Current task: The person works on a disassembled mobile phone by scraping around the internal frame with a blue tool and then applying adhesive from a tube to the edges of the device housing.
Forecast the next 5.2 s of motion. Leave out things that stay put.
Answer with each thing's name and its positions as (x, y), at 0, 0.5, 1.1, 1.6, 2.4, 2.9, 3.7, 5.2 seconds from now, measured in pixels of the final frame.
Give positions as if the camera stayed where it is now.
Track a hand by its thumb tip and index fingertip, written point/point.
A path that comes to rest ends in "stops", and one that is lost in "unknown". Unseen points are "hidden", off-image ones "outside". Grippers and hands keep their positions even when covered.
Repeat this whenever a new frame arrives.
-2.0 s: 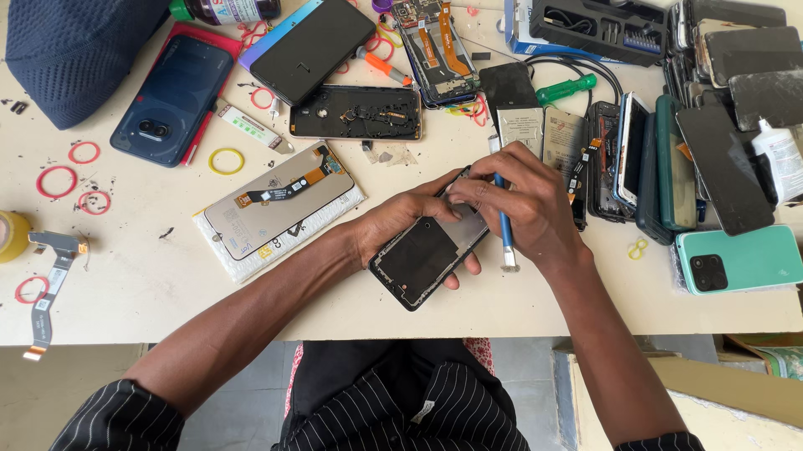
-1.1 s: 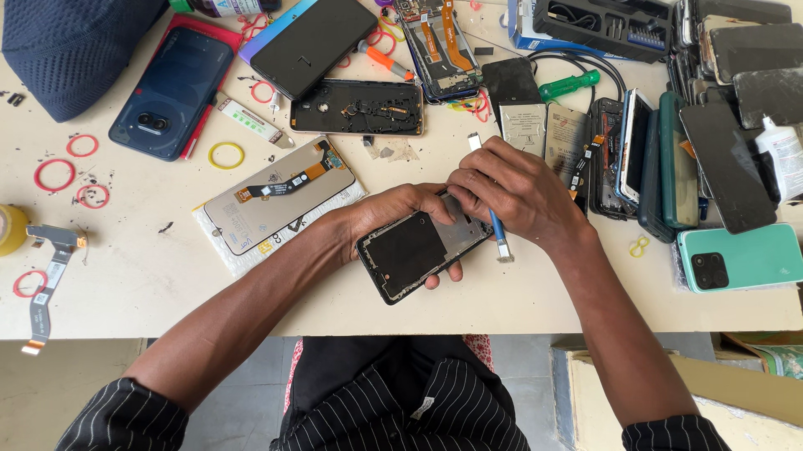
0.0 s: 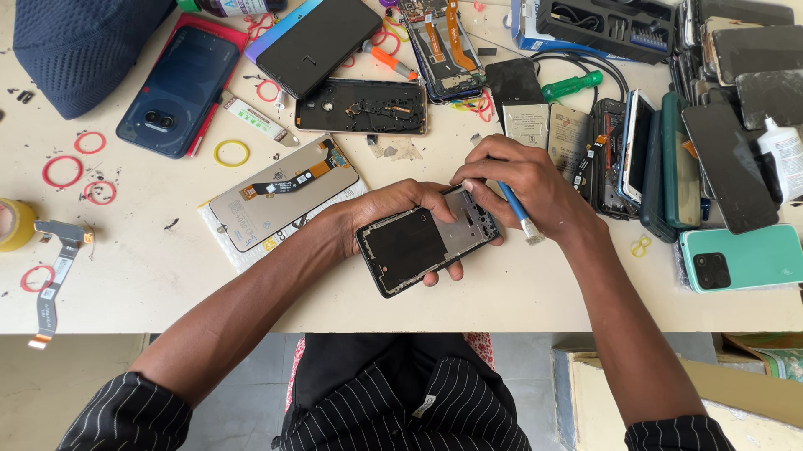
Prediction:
blue pry tool: (508, 194) (498, 195) (499, 194) (513, 191) (518, 189) (504, 192) (522, 188) (557, 176)
left hand: (454, 217)/(485, 218) (452, 213)/(482, 218) (449, 219)/(482, 215) (450, 220)/(484, 216) (451, 217)/(480, 226) (453, 214)/(477, 215) (450, 218)/(478, 230) (452, 216)/(508, 204)
right hand: (466, 188)/(456, 178) (465, 191)/(457, 180) (466, 198)/(464, 185) (466, 192)/(462, 182) (470, 186)/(467, 178) (473, 188)/(462, 176) (479, 179)/(468, 171) (516, 143)/(503, 148)

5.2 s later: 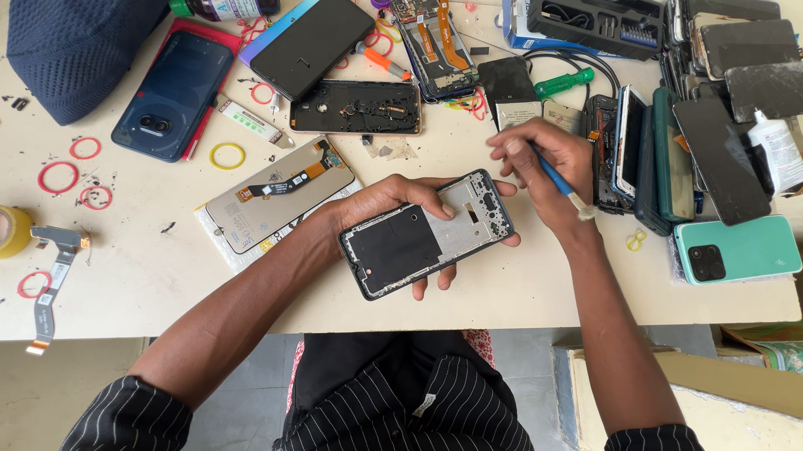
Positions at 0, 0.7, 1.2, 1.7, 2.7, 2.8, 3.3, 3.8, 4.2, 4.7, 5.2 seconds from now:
blue pry tool: (550, 173) (542, 172) (513, 191) (509, 194) (517, 194) (527, 182) (517, 192) (524, 178) (526, 185) (527, 172) (517, 183)
left hand: (446, 215)/(501, 202) (451, 194)/(480, 166) (455, 185)/(473, 169) (454, 184)/(474, 171) (461, 183)/(482, 162) (461, 179)/(482, 157) (459, 184)/(481, 165) (460, 180)/(482, 168) (462, 189)/(485, 177) (458, 187)/(482, 174) (456, 186)/(476, 173)
right hand: (509, 141)/(496, 147) (542, 139)/(516, 145) (467, 183)/(474, 173) (469, 176)/(478, 173) (477, 166)/(488, 169) (488, 155)/(498, 160) (473, 176)/(482, 172) (480, 167)/(487, 163) (478, 178)/(487, 172) (482, 167)/(489, 162) (473, 172)/(481, 168)

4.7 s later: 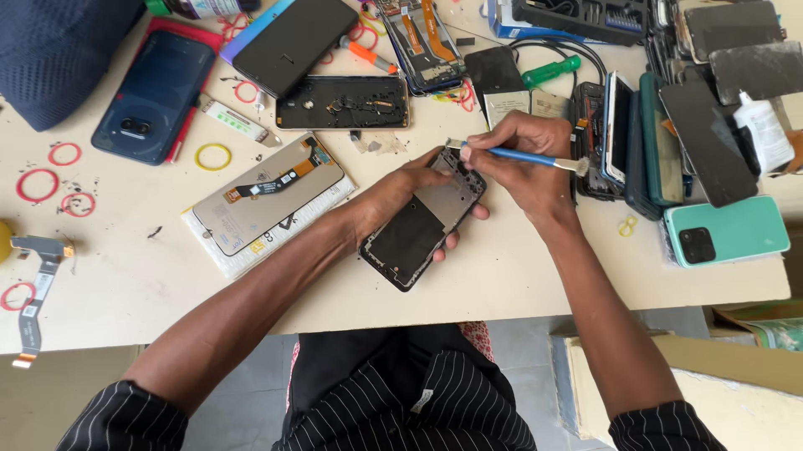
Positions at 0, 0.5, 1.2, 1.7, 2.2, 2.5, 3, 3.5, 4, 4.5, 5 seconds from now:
disassembled phone frame: (423, 219) (420, 220) (417, 217) (381, 211) (385, 209) (382, 213) (384, 218) (381, 232) stops
blue pry tool: (517, 155) (510, 167) (502, 157) (450, 159) (476, 147) (481, 150) (461, 154) (457, 182) (454, 189) (452, 176) (453, 178)
left hand: (449, 174)/(472, 160) (446, 172)/(466, 159) (439, 165)/(457, 155) (393, 166)/(393, 137) (401, 162)/(426, 141) (401, 166)/(435, 143) (407, 174)/(436, 173) (411, 188)/(431, 193) (409, 187)/(433, 201) stops
right hand: (472, 153)/(479, 148) (463, 158)/(471, 154) (452, 155)/(461, 149) (409, 154)/(415, 149) (438, 123)/(446, 122) (450, 113)/(435, 100) (421, 129)/(414, 136) (411, 172)/(413, 158) (411, 173)/(410, 162) (419, 161)/(411, 153) (416, 159)/(410, 155)

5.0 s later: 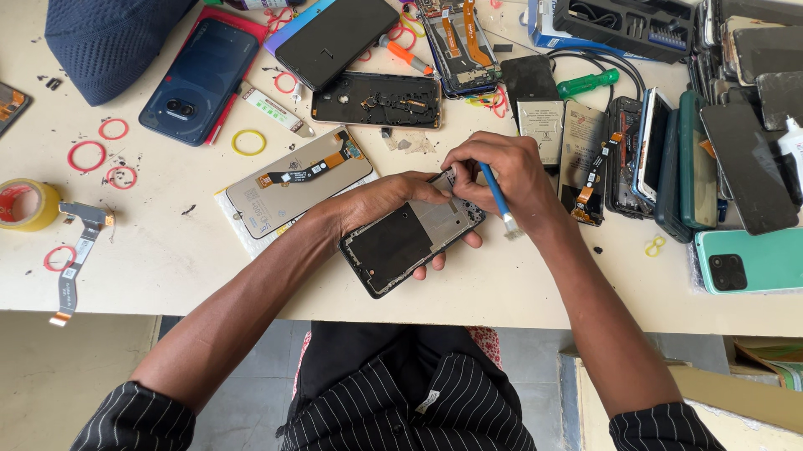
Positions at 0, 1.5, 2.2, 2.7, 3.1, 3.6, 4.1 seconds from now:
disassembled phone frame: (413, 234) (414, 239) (401, 230) (406, 229) (420, 228) (423, 225) (422, 221)
blue pry tool: (494, 188) (504, 176) (521, 182) (486, 216) stops
orange and grey screwdriver: (401, 53) (401, 53) (401, 53) (401, 53) (401, 53) outside (522, 97)
left hand: (450, 193)/(470, 208) (449, 174)/(476, 216) (415, 133)/(452, 172) (419, 132)/(460, 173) (427, 130)/(474, 173) (421, 136)/(468, 160) (411, 121)/(460, 149)
right hand: (456, 166)/(450, 161) (449, 173)/(442, 165) (468, 189)/(510, 202) (471, 186)/(486, 171) (449, 90)/(449, 73) (407, 9)/(423, 12) (499, 93)/(499, 95)

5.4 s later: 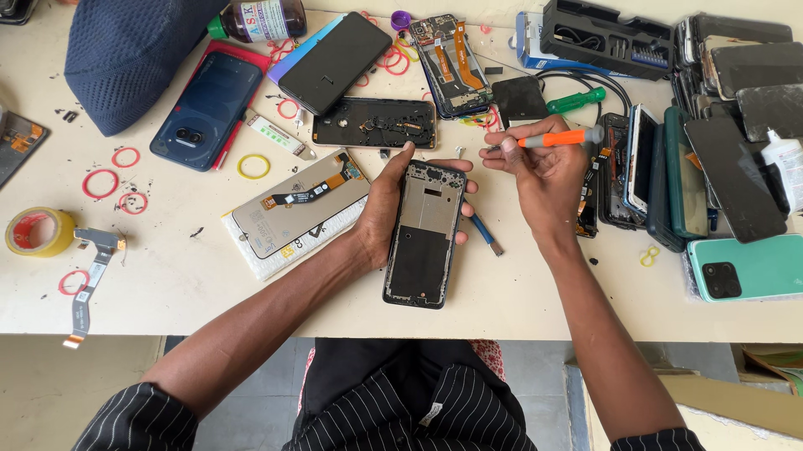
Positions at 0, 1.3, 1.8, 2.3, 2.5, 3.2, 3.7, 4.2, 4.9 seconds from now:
orange and grey screwdriver: (547, 140) (517, 169) (537, 157) (496, 196) (497, 197) (498, 201) (486, 204) (479, 206) (475, 200)
left hand: (408, 141)/(471, 166) (424, 141)/(479, 147) (413, 142)/(470, 149) (399, 139)/(464, 162) (399, 140)/(465, 163) (398, 140)/(462, 166) (405, 142)/(458, 176) (412, 159)/(456, 179) (420, 157)/(451, 189)
right hand: (503, 137)/(513, 137) (482, 155)/(496, 158) (508, 139)/(511, 146) (466, 184)/(465, 171) (468, 186)/(469, 175) (467, 190)/(470, 179) (456, 189)/(456, 184) (446, 191)/(448, 183) (435, 188)/(440, 185)

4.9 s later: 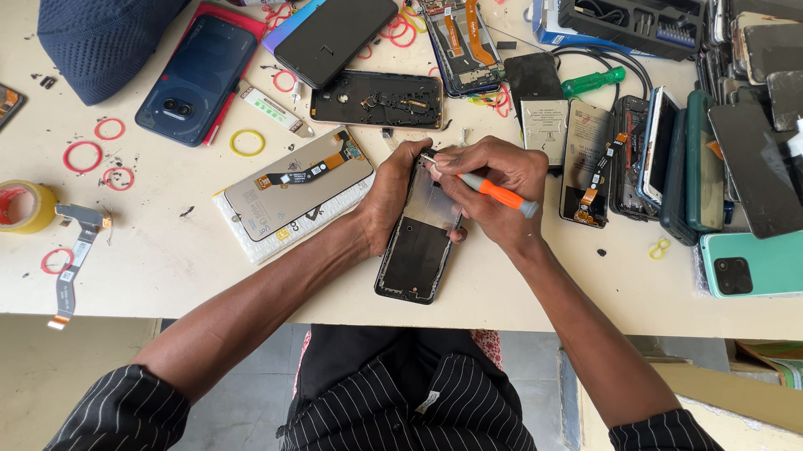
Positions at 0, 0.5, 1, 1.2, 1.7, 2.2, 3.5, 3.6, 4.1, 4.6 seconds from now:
disassembled phone frame: (422, 227) (419, 225) (419, 223) (423, 221) (429, 215) (425, 211) (427, 217) (427, 217) (424, 226) (439, 228)
orange and grey screwdriver: (484, 187) (486, 191) (474, 212) (468, 223) (471, 229) (448, 246) (432, 250) (438, 249) (493, 157) (494, 174)
left hand: (426, 138)/(458, 173) (424, 138)/(462, 163) (430, 126)/(470, 161) (421, 134)/(475, 161) (426, 119)/(486, 158) (415, 112)/(480, 150) (428, 121)/(486, 167) (427, 122)/(485, 165) (424, 128)/(467, 160) (421, 139)/(464, 169)
right hand: (441, 172)/(446, 169) (438, 178)/(443, 173) (433, 195)/(439, 192) (427, 213)/(430, 207) (427, 216)/(430, 214) (409, 235)/(409, 229) (389, 276)/(386, 267) (390, 269)/(392, 261) (441, 170)/(444, 160) (448, 160)/(451, 154)

